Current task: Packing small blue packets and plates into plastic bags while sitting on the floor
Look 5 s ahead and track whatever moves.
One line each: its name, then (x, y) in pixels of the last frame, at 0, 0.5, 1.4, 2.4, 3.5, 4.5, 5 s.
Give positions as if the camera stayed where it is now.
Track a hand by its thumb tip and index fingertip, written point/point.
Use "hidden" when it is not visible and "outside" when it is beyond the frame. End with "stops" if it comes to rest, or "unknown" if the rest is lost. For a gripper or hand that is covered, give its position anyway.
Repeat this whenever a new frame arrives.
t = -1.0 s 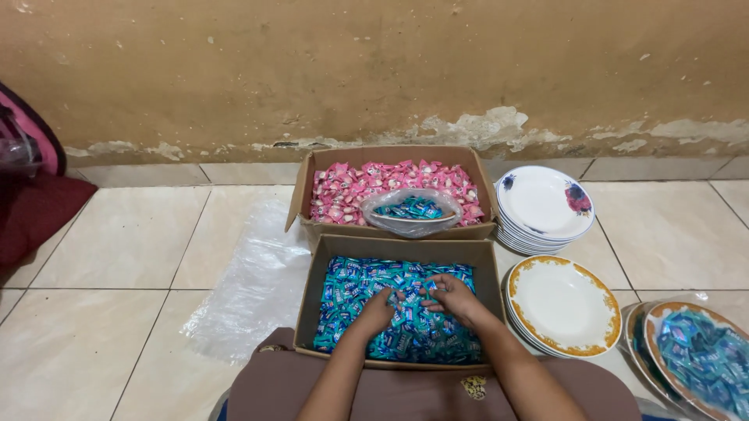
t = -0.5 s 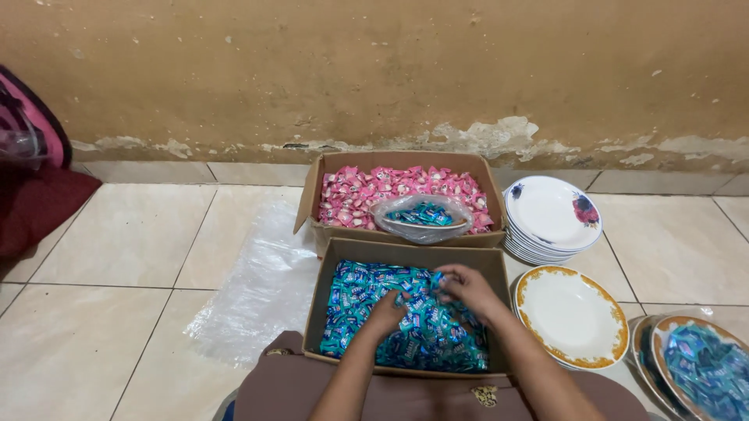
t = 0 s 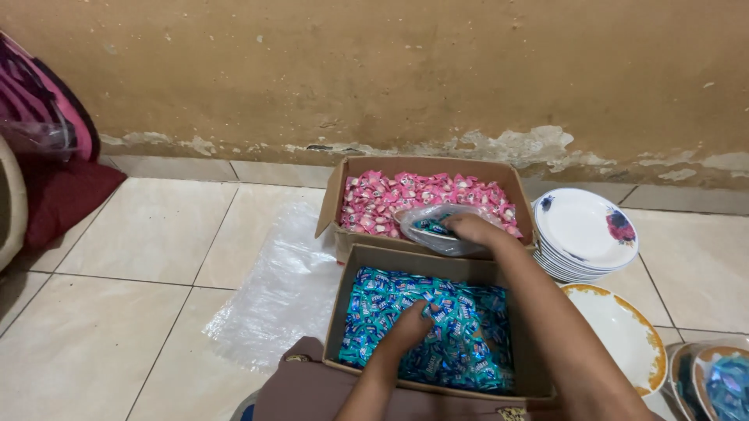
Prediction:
left hand: (428, 320)/(436, 308) (443, 312)/(441, 307) (418, 314)/(429, 306) (437, 278)/(451, 271) (419, 316)/(419, 306) (420, 322)/(422, 311) (413, 321)/(419, 313)
right hand: (444, 224)/(439, 224) (444, 226)/(437, 207) (462, 330)/(461, 324) (466, 312)/(462, 301) (472, 304)/(469, 300) (496, 224)/(502, 207) (465, 364)/(448, 362)

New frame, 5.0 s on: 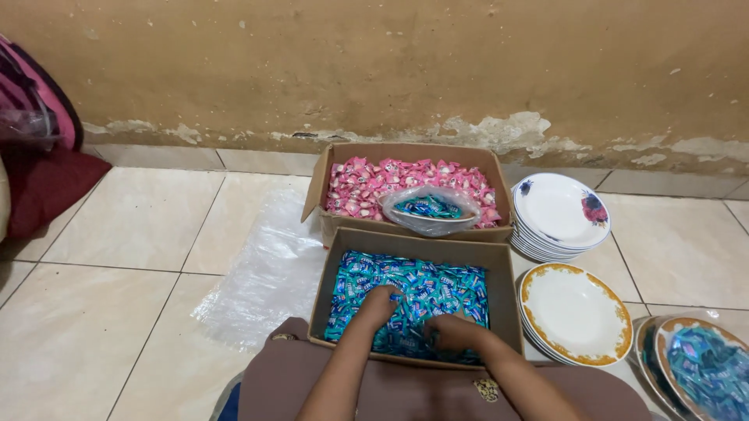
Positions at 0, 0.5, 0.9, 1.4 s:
small blue packets: (393, 297) (396, 296) (423, 205) hidden
left hand: (396, 301)/(402, 294) (400, 301)/(404, 289) (430, 208)/(430, 189) (407, 306)/(405, 292)
right hand: (445, 341)/(429, 340) (437, 323)/(435, 310) (439, 317)/(433, 310) (441, 321)/(433, 318)

